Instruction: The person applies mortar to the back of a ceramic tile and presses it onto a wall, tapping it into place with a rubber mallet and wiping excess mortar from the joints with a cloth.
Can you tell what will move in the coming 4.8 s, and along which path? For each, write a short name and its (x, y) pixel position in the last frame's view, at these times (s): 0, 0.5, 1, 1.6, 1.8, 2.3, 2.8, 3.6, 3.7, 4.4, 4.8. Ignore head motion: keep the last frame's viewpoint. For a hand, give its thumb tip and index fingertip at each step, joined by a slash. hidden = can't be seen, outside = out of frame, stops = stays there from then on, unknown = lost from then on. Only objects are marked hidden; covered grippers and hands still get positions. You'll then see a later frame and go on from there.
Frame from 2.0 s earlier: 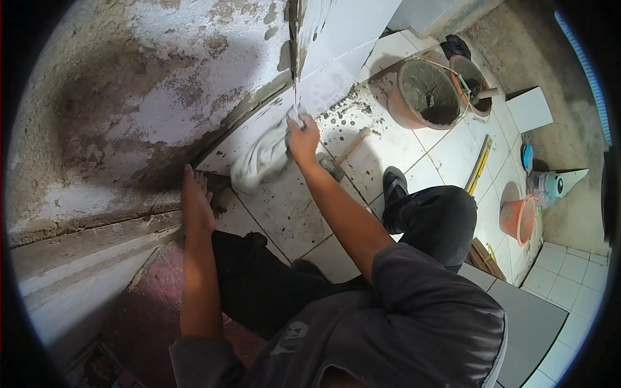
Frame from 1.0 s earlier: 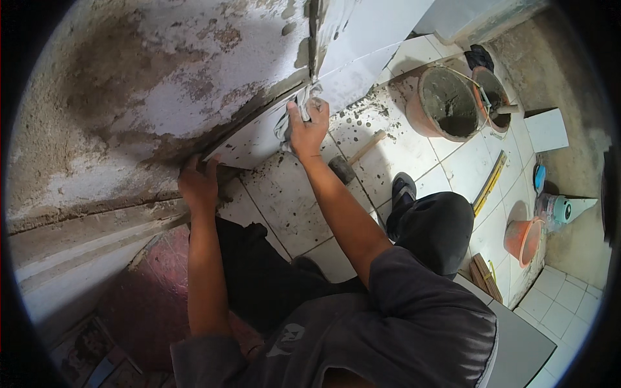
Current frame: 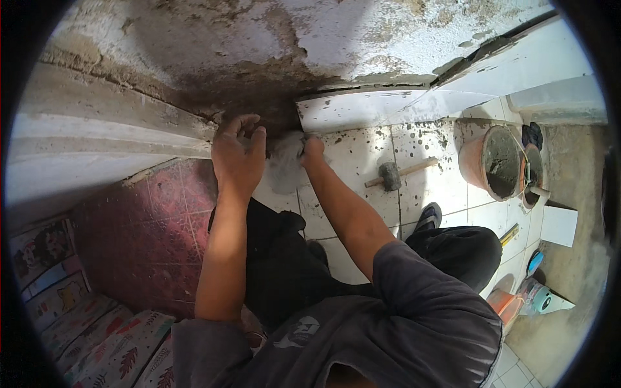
white-grey cloth rag: (286, 163) (251, 153) (308, 137) (354, 106) (292, 122) (284, 157) (337, 117) (327, 128) (333, 126) (263, 154) (271, 208)
left hand: (255, 132)/(248, 121) (228, 145)/(225, 135) (237, 143)/(232, 134) (249, 141)/(242, 128) (247, 138)/(241, 126) (233, 136)/(227, 128) (244, 136)/(238, 128) (252, 134)/(245, 127) (250, 134)/(244, 128) (247, 130)/(244, 123) (240, 151)/(234, 138)
right hand: (304, 137)/(301, 133) (273, 131)/(275, 126) (278, 128)/(289, 117) (358, 103)/(369, 93) (297, 119)/(301, 104) (314, 130)/(317, 123) (372, 101)/(376, 99) (355, 103)/(361, 102) (364, 101)/(369, 103) (267, 146)/(274, 142) (272, 201)/(277, 202)

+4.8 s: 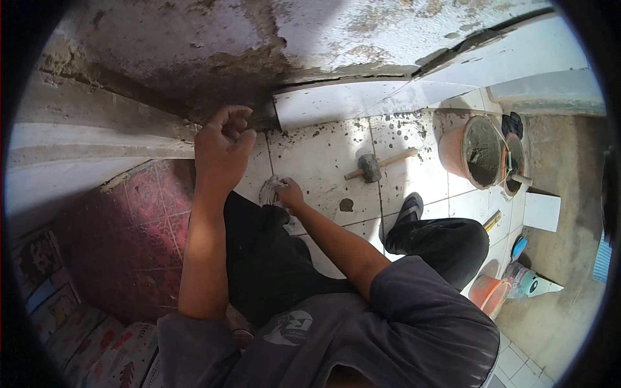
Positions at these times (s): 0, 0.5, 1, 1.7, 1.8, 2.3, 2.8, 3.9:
left hand: (251, 129)/(245, 114) (266, 120)/(257, 113) (277, 110)/(258, 101) (279, 107)/(261, 102) (278, 108)/(260, 103) (276, 109)/(252, 101) (281, 107)/(253, 94) (275, 106)/(249, 95)
right hand: (273, 185)/(277, 186) (307, 159)/(309, 163) (340, 125)/(348, 127) (320, 120)/(313, 123) (319, 120)/(311, 122) (348, 133)/(350, 140) (470, 170)/(458, 165) (412, 145)/(417, 138)

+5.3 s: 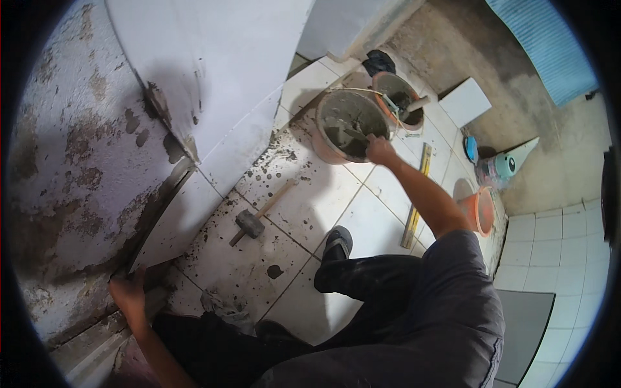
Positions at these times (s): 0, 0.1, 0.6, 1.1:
small flat-bladed trowel: (363, 138) (364, 151) (387, 158) (360, 203)
right hand: (368, 151)/(369, 144) (370, 163)/(371, 151) (394, 173)/(394, 170) (377, 206)/(374, 210)

